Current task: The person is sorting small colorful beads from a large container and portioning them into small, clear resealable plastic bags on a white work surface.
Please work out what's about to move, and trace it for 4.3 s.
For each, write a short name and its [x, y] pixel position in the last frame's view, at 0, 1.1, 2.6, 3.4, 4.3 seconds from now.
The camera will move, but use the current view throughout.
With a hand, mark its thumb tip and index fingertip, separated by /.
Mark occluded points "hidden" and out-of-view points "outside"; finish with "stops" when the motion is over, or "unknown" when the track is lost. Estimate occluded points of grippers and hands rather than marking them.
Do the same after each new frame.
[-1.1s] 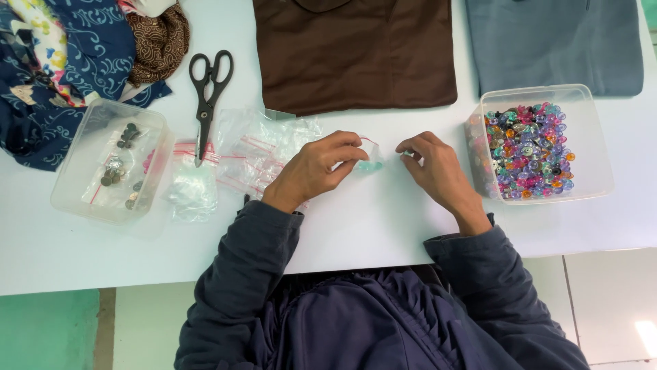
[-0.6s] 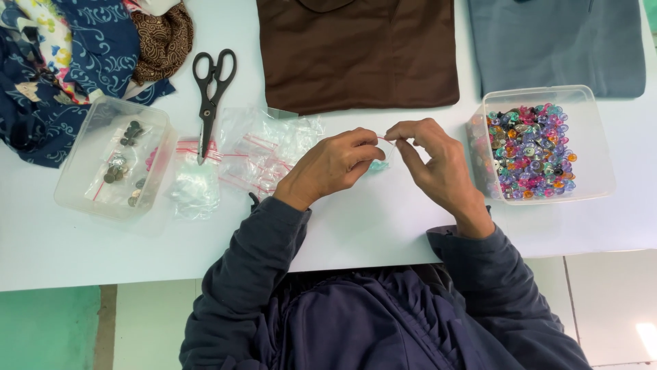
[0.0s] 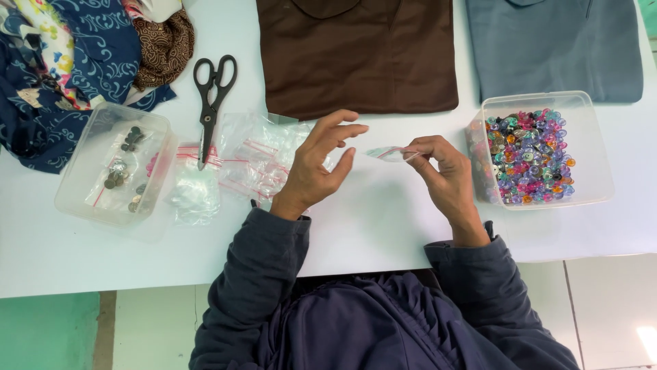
small clear zip bag with teal beads: [389, 154] [379, 151] [374, 141] [381, 138] [395, 132]
left hand: [354, 150]/[366, 129] [371, 166]/[367, 145] [377, 148]/[378, 156] [385, 161]/[383, 157] [380, 164]/[377, 163]
right hand: [406, 154]/[405, 150] [396, 143]/[399, 145] [384, 157]/[385, 156] [395, 146]/[392, 157] [398, 147]/[394, 150]

